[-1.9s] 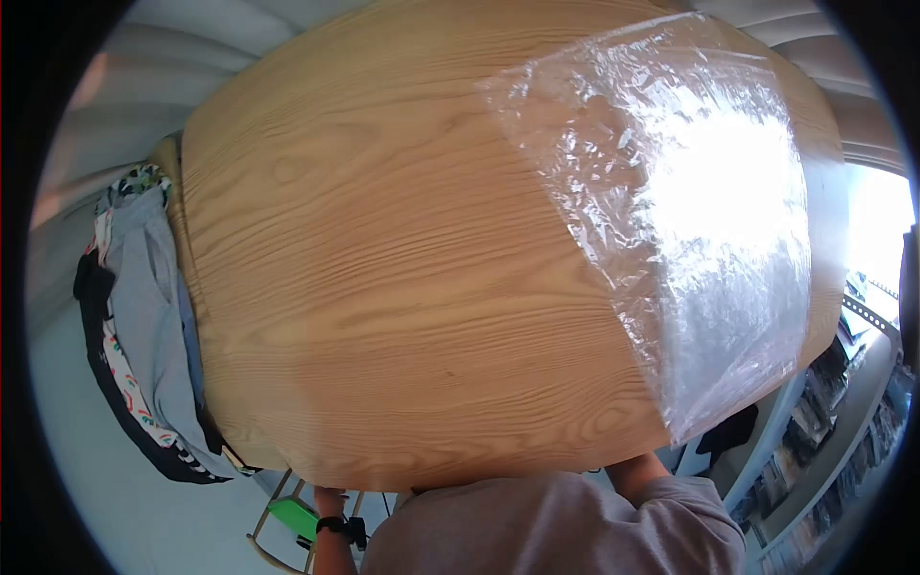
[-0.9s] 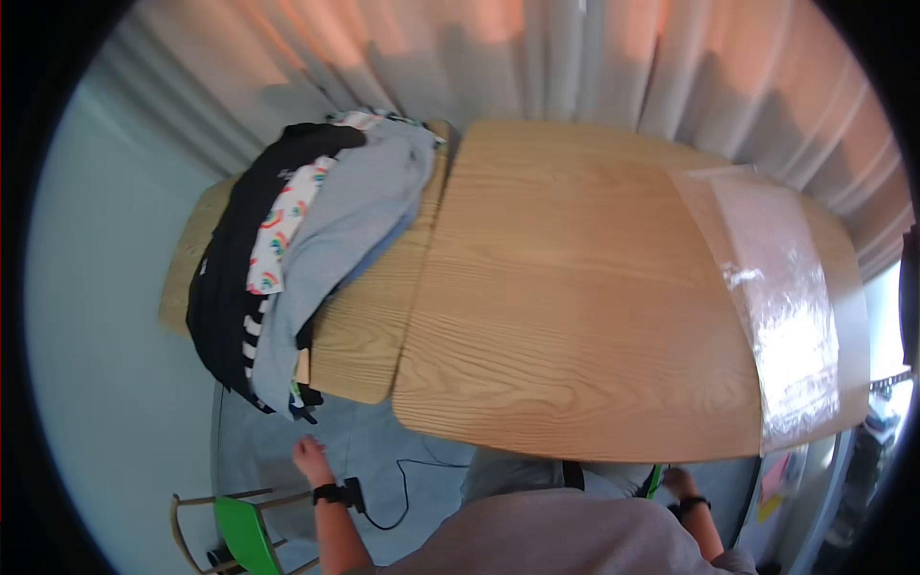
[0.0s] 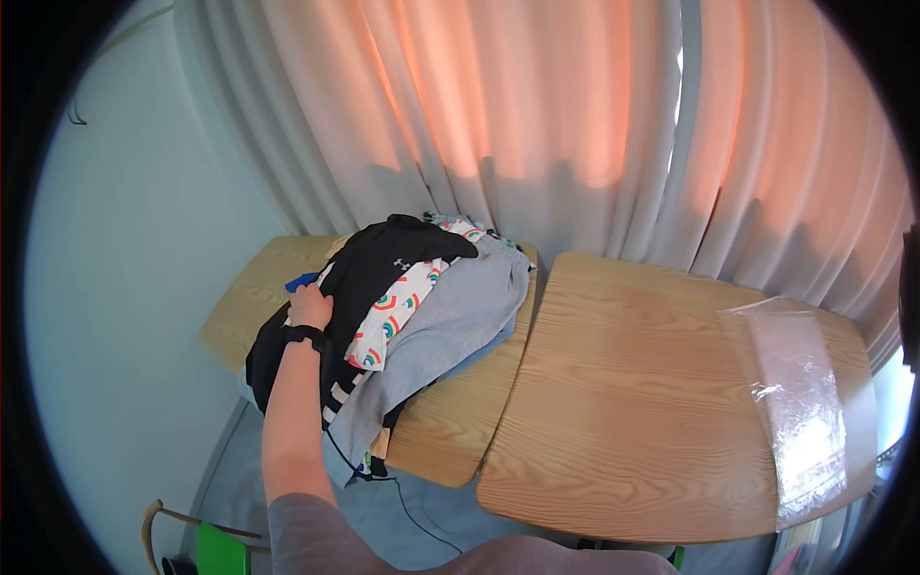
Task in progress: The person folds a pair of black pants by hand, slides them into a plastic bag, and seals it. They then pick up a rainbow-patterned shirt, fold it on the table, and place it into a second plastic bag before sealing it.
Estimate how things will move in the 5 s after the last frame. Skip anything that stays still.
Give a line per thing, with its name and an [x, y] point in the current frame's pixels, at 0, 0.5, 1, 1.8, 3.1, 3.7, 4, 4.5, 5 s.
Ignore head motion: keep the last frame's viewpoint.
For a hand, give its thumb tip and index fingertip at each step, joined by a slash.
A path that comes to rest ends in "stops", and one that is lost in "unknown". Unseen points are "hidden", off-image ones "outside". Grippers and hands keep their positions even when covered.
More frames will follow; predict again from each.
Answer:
black pants: [373, 266] [407, 275] [675, 438] [655, 449] [622, 452] [688, 245] [656, 425] [641, 432] [653, 371]
stack of clear plastic bags: [798, 402] [798, 402] [803, 405] [805, 410] [836, 412] stops

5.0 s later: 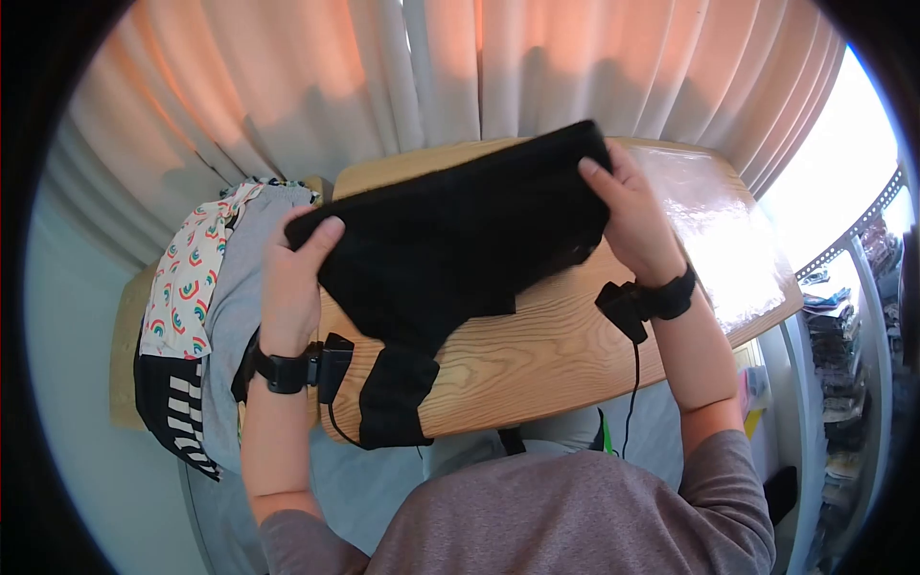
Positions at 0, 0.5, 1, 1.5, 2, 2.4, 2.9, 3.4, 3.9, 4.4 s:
black pants: [453, 244] [480, 259] [479, 299] [495, 278] [462, 258] [381, 199] [298, 94] [337, 118] [207, 161] [297, 148]
left hand: [332, 225]/[325, 209] [385, 186]/[401, 184] [451, 208]/[477, 217] [471, 253]/[454, 191] [430, 181]/[442, 150] outside unknown
right hand: [586, 162]/[569, 148] [583, 163]/[564, 165] [477, 250]/[482, 225] [523, 242]/[509, 230] [544, 291]/[552, 249] [446, 404]/[426, 366] [512, 336]/[521, 328] [505, 350]/[512, 341] [437, 421]/[426, 375] [569, 331]/[565, 328]

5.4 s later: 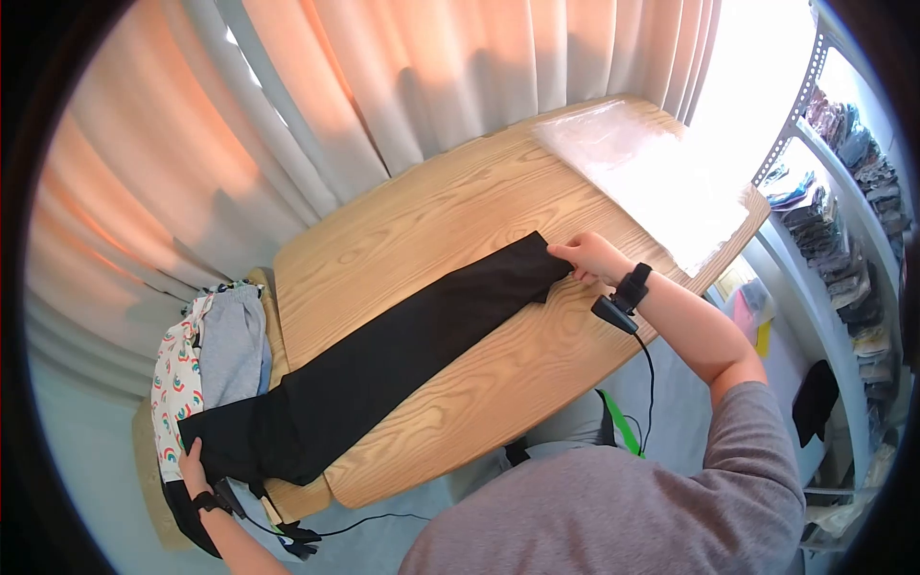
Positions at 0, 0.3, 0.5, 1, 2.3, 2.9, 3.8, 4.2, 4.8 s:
black pants: [381, 359] [373, 362] [400, 330] [423, 334] [412, 342] [409, 361] [466, 357] [466, 350] [437, 372]
left hand: [196, 440]/[194, 437] [192, 442]/[188, 440] [190, 441]/[196, 436] [213, 455]/[218, 453] [217, 460]/[224, 459] [212, 457]/[214, 456] [361, 377]/[357, 366] [349, 365]/[345, 365] [345, 366]/[345, 358]
right hand: [553, 251]/[564, 263] [549, 239]/[552, 233] [590, 183]/[592, 186] [566, 145]/[555, 151] [560, 189]/[552, 192] [577, 221]/[584, 216] [622, 231]/[622, 226] [618, 223]/[621, 225] [624, 249]/[631, 244]

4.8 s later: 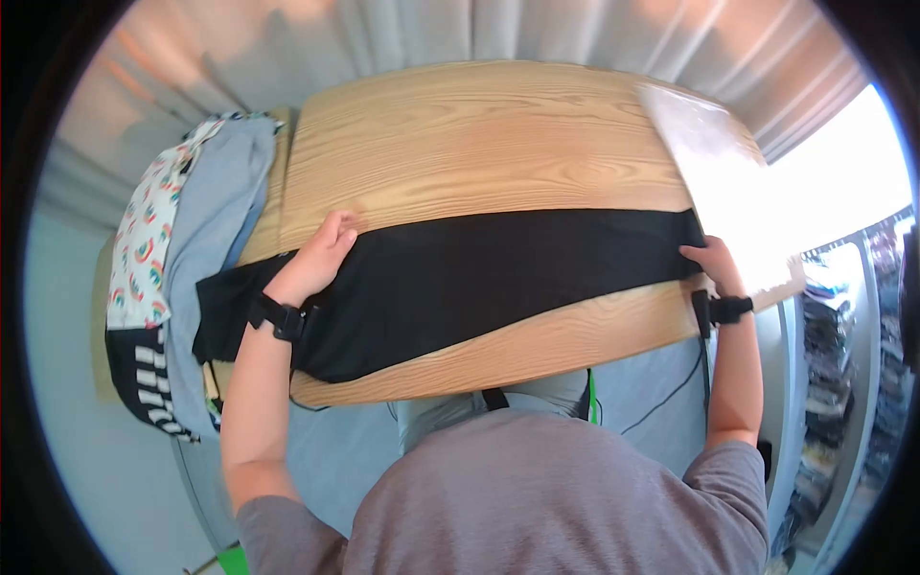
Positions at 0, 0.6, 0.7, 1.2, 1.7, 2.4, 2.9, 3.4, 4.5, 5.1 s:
black pants: [453, 280] [470, 278] [471, 279] [485, 276] [424, 293] [394, 293] [392, 294] [392, 294] [425, 286] [429, 279]
left hand: [350, 238]/[353, 228] [347, 340]/[340, 286] [350, 339]/[342, 285] [423, 374]/[429, 342] [258, 334]/[242, 317] [312, 298]/[299, 281] [258, 316]/[241, 298] [274, 318]/[257, 313] [419, 368]/[426, 335] [446, 341]/[443, 324]
right hand: [685, 245]/[689, 243] [761, 211]/[759, 208] [755, 217]/[752, 214] [755, 205]/[751, 202] [617, 118]/[617, 95] [538, 269]/[551, 238] [562, 270]/[567, 248] [532, 279]/[548, 256] [513, 352]/[495, 302] [555, 327]/[549, 308]

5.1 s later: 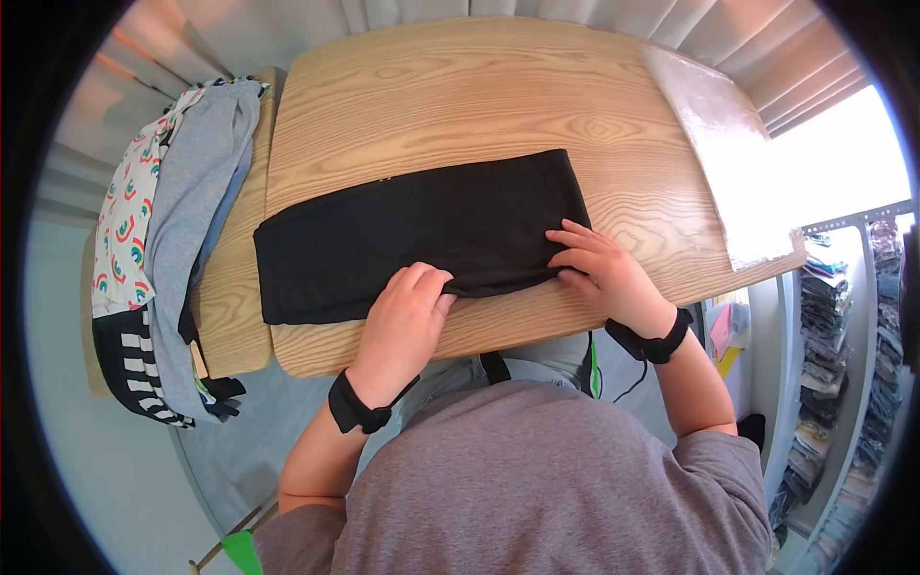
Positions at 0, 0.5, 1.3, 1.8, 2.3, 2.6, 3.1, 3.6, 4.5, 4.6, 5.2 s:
black pants: [428, 234] [427, 238] [431, 237] [417, 242] [414, 236] [523, 220] [516, 221] [506, 220] [496, 217] stops
left hand: [449, 299]/[446, 281] [447, 310]/[443, 293] [426, 276]/[418, 276] [283, 302]/[255, 294] [283, 243]/[289, 206] [570, 212]/[542, 184] [443, 305]/[476, 246] [432, 301]/[467, 241] [433, 303]/[474, 239] unknown
right hand: [565, 284]/[558, 263] [564, 277]/[562, 265] [494, 312]/[461, 286] [475, 317]/[445, 280] [481, 317]/[450, 281] [481, 320]/[465, 297] [489, 327]/[478, 308] [575, 222]/[596, 231] [562, 213]/[586, 212] [567, 210]/[587, 214] [561, 202]/[578, 188]

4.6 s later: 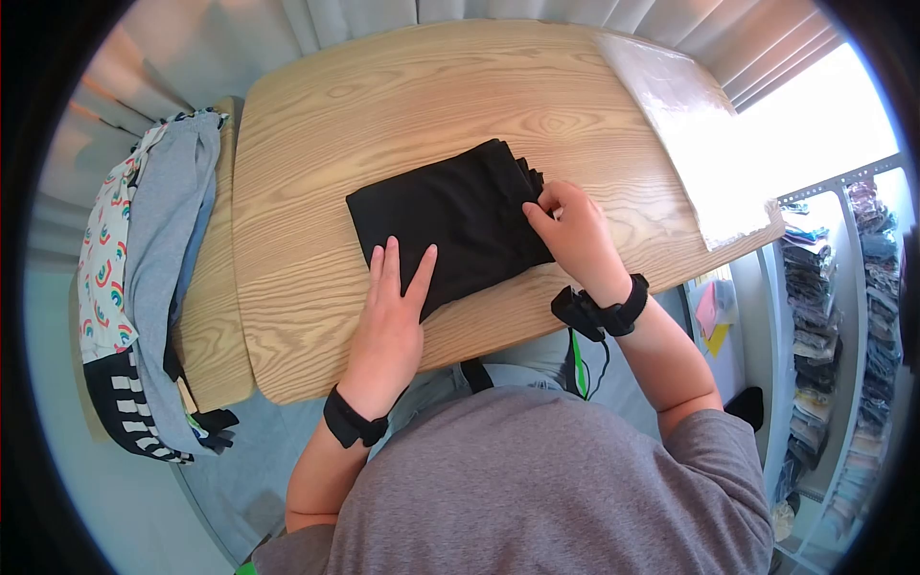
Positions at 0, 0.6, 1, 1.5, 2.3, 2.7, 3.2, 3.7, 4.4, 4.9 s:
black pants: [451, 226] [452, 221] [464, 218] [464, 218] [464, 218] [464, 218] [464, 218] [335, 272] [423, 263] [550, 276]
clear plastic bag: hidden hidden hidden [702, 128] [713, 119] [560, 104] [563, 147] stops
right hand: [524, 211]/[545, 213] [518, 203]/[537, 186] [557, 216]/[563, 176] [700, 175]/[703, 177] [644, 111]/[636, 105] [466, 164]/[465, 164] [474, 282]/[478, 267] [405, 263]/[391, 275] [505, 234]/[452, 231] [638, 263]/[588, 241]

